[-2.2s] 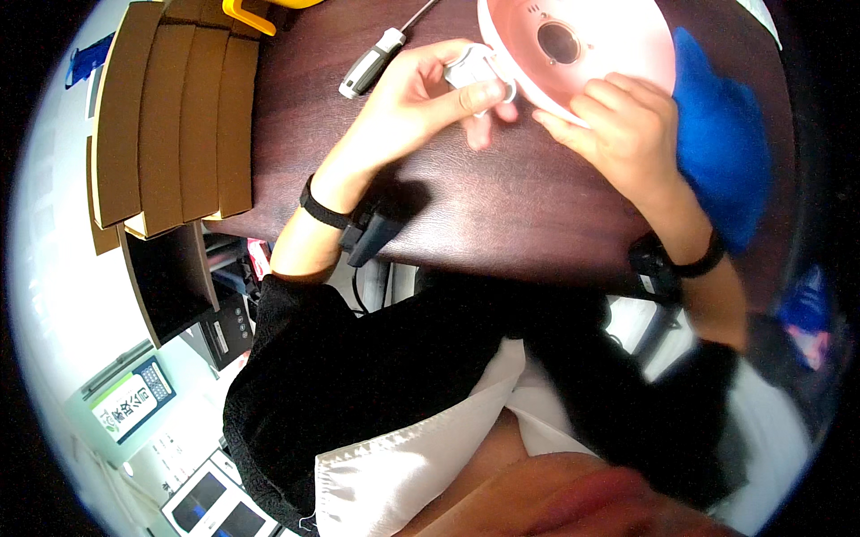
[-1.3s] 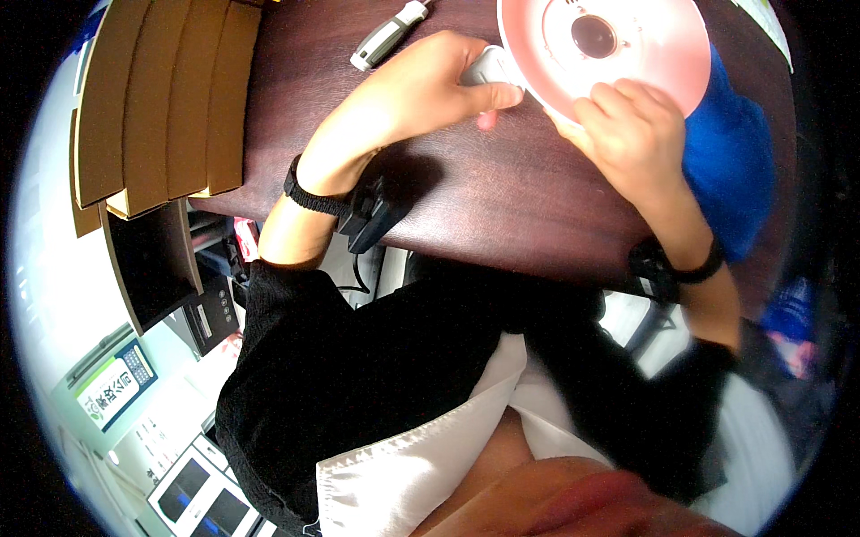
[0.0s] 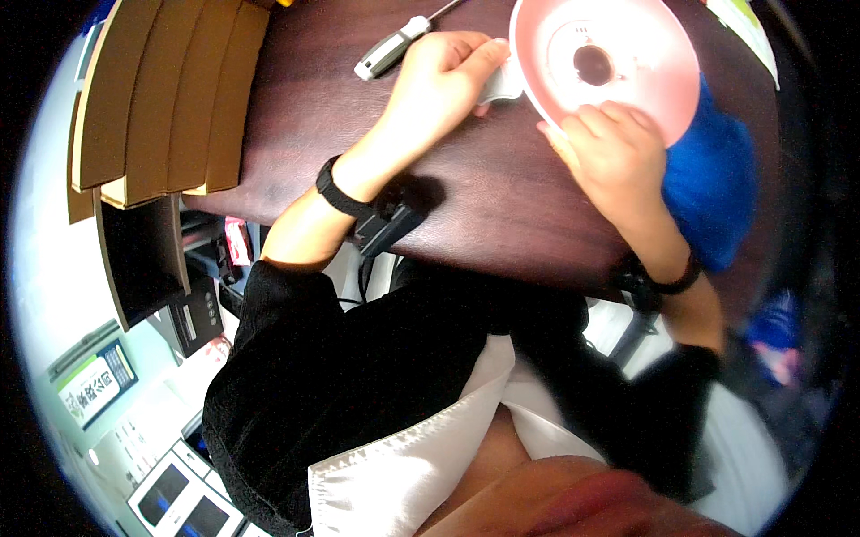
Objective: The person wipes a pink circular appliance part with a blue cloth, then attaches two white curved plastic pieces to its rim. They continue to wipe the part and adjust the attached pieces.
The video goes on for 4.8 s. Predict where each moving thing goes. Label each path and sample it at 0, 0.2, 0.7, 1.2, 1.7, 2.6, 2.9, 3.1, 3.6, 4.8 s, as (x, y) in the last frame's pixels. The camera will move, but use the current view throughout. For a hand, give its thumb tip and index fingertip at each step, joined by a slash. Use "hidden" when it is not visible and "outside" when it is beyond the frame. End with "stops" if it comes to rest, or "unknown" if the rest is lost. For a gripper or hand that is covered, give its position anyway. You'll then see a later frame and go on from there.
pink round appliance lid: (603, 64) (585, 57) (597, 75) (574, 102) (567, 142) (566, 134) (568, 136) (567, 134) (565, 132) (557, 87)
white curved plastic clip: (501, 78) (482, 75) (497, 100) (490, 78) (482, 58) (494, 84) (496, 93) (490, 92) (488, 90) (472, 81)
left hand: (498, 43)/(505, 70) (486, 41)/(493, 58) (503, 79)/(502, 70) (484, 81)/(479, 67) (486, 66)/(485, 54) (492, 87)/(493, 75) (491, 96)/(494, 77) (495, 96)/(495, 75) (495, 92)/(490, 75) (481, 104)/(486, 75)
right hand: (547, 134)/(573, 139) (534, 144)/(562, 131) (610, 39)/outside (608, 128)/(568, 51) (620, 152)/(577, 64) (597, 213)/(569, 118) (594, 218)/(568, 127) (592, 220)/(566, 133) (592, 214)/(568, 128) (593, 157)/(541, 106)

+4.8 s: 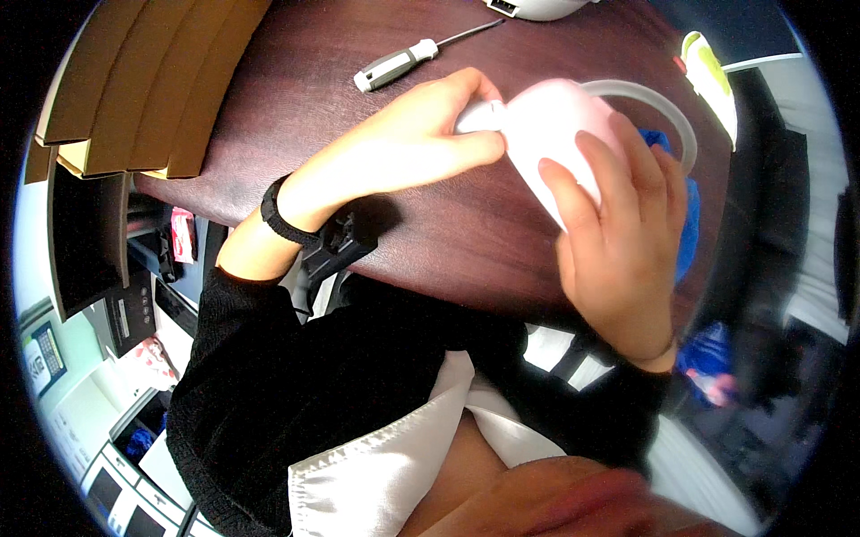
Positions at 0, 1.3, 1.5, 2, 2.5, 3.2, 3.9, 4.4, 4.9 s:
white curved plastic clip: (480, 117) (471, 119) (471, 123) (473, 128) (473, 119) (498, 102) stops
left hand: (485, 142)/(492, 113) (486, 210)/(455, 107) (483, 206)/(452, 106) (486, 210)/(451, 117) (489, 194)/(453, 111) (494, 125)/(502, 85) (495, 125)/(496, 90) stops
right hand: (582, 209)/(553, 160) (525, 224)/(510, 159) (523, 221)/(504, 164) (526, 218)/(508, 167) (538, 214)/(520, 154) (583, 215)/(568, 130) (581, 214)/(558, 124) stops

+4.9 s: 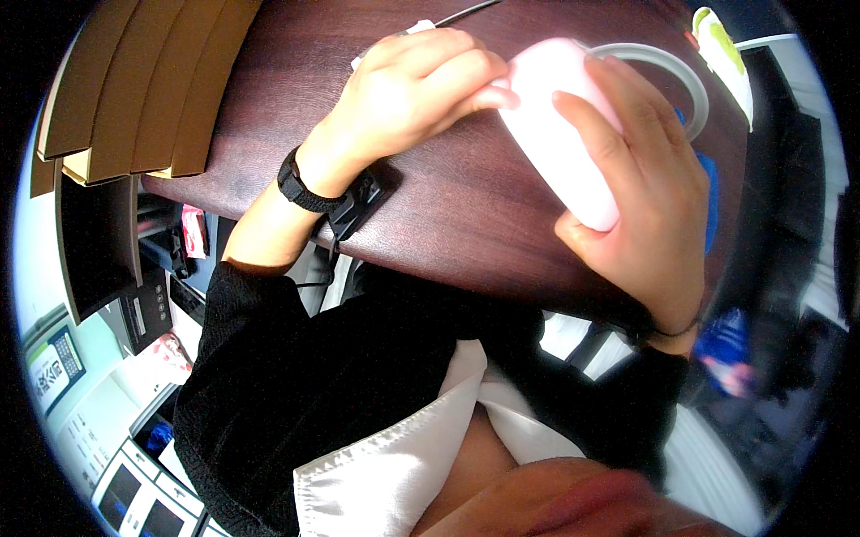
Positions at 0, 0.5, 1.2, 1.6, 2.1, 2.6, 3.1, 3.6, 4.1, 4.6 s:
pink round appliance lid: (562, 128) (562, 128) (563, 128) (570, 107) (566, 74) (570, 78) (580, 90) (583, 94) (596, 86) (596, 84)
white curved plastic clip: (500, 83) (498, 80) (498, 80) (489, 82) (478, 85) (488, 97) (477, 90) (476, 84) (495, 62) (490, 69)
left hand: (501, 103)/(495, 71) (501, 100)/(493, 70) (501, 99)/(491, 71) (493, 69)/(482, 58) (489, 41)/(501, 63) (503, 57)/(511, 82) (492, 57)/(493, 76) (495, 54)/(492, 76) (510, 75)/(510, 81) (515, 90)/(515, 113)

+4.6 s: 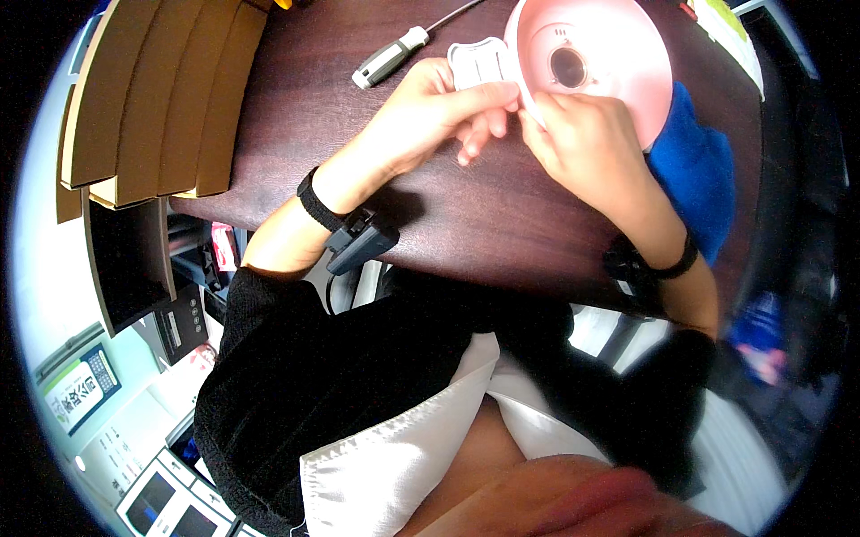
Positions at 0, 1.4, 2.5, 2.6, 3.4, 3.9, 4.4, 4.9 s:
pink round appliance lid: (589, 67) (588, 58) (551, 52) (552, 53) (527, 43) (520, 42) stops
white curved plastic clip: (481, 66) (486, 64) (430, 13) (430, 12) outside outside outside outside
left hand: (508, 83)/(512, 106) (497, 98)/(481, 32) (437, 24)/outside (437, 23)/outside (410, 9)/outside (411, 9)/outside (434, 17)/outside (465, 34)/outside
right hand: (522, 118)/(544, 121) (518, 127)/(548, 107) (625, 86)/(604, 68) (624, 87)/(602, 69) (641, 81)/(624, 76) (639, 94)/(626, 91) (628, 96)/(606, 76) (617, 97)/(597, 88)

